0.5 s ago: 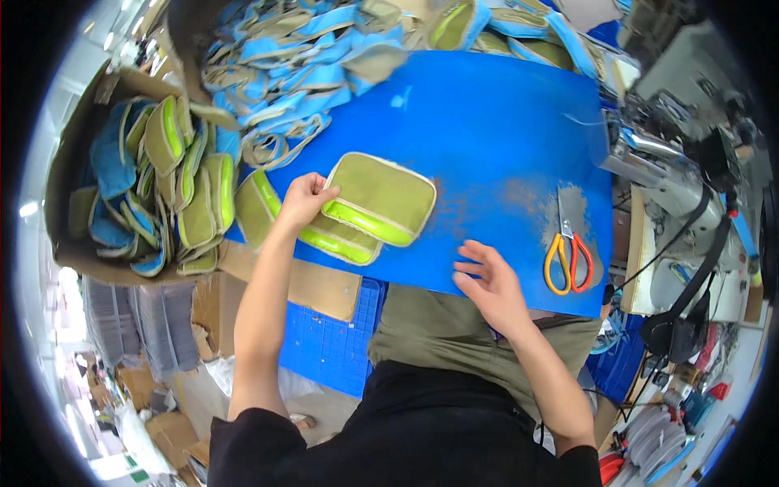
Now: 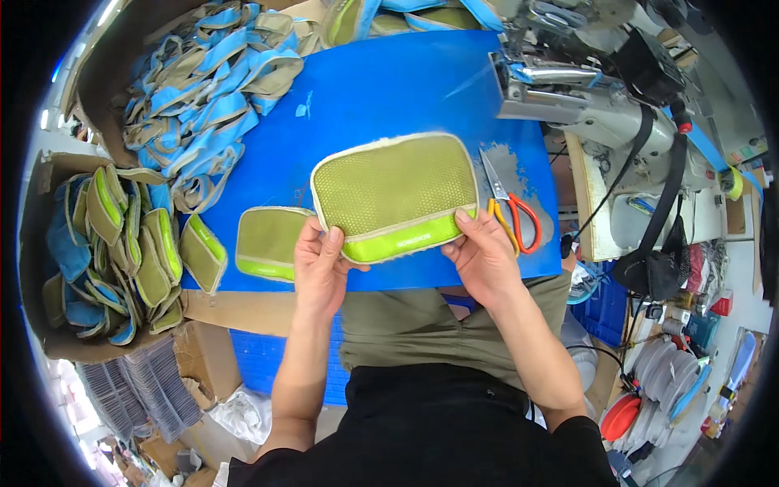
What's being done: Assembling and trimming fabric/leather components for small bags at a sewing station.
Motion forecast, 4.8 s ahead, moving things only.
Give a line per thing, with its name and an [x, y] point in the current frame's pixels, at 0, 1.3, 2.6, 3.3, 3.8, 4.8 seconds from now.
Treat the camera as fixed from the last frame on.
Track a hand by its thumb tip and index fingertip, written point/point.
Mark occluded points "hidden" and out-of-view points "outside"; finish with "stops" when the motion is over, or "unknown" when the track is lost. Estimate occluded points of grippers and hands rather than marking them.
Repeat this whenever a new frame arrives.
green mesh pouch panel with neon stripe: [396, 198] [421, 204] [339, 220] stops
blue and khaki zippered fabric loop: hidden hidden hidden [164, 150] [124, 166] [139, 212]
blue and khaki fabric loop: hidden hidden hidden hidden [197, 142] [217, 153]
left hand: [334, 228]/[340, 219] [346, 242]/[345, 224] [221, 134]/[209, 119] [160, 128]/[163, 140] [105, 154]/[106, 152] [105, 188]/[114, 180]
right hand: [465, 214]/[459, 208] [505, 225]/[503, 226] [445, 258]/[443, 246] [444, 262]/[441, 251] [445, 255]/[443, 245] [439, 265]/[436, 254]

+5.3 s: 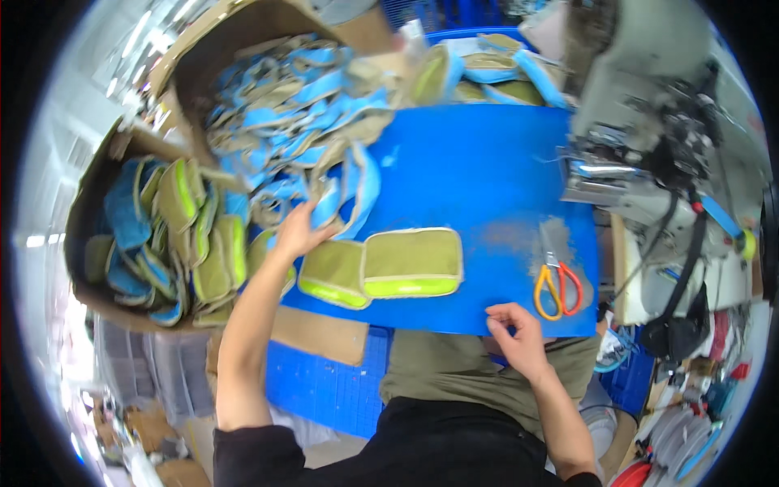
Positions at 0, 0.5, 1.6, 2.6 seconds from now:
blue and khaki zippered fabric loop: [320, 205] [257, 166] [488, 271] [454, 277]
left hand: [329, 228]/[312, 204] [242, 187]/[236, 159] [457, 200]/[464, 174] [395, 174]/[415, 163]
right hand: [491, 325]/[490, 314] [484, 320]/[487, 301] [505, 343]/[507, 325] [479, 381]/[491, 375]

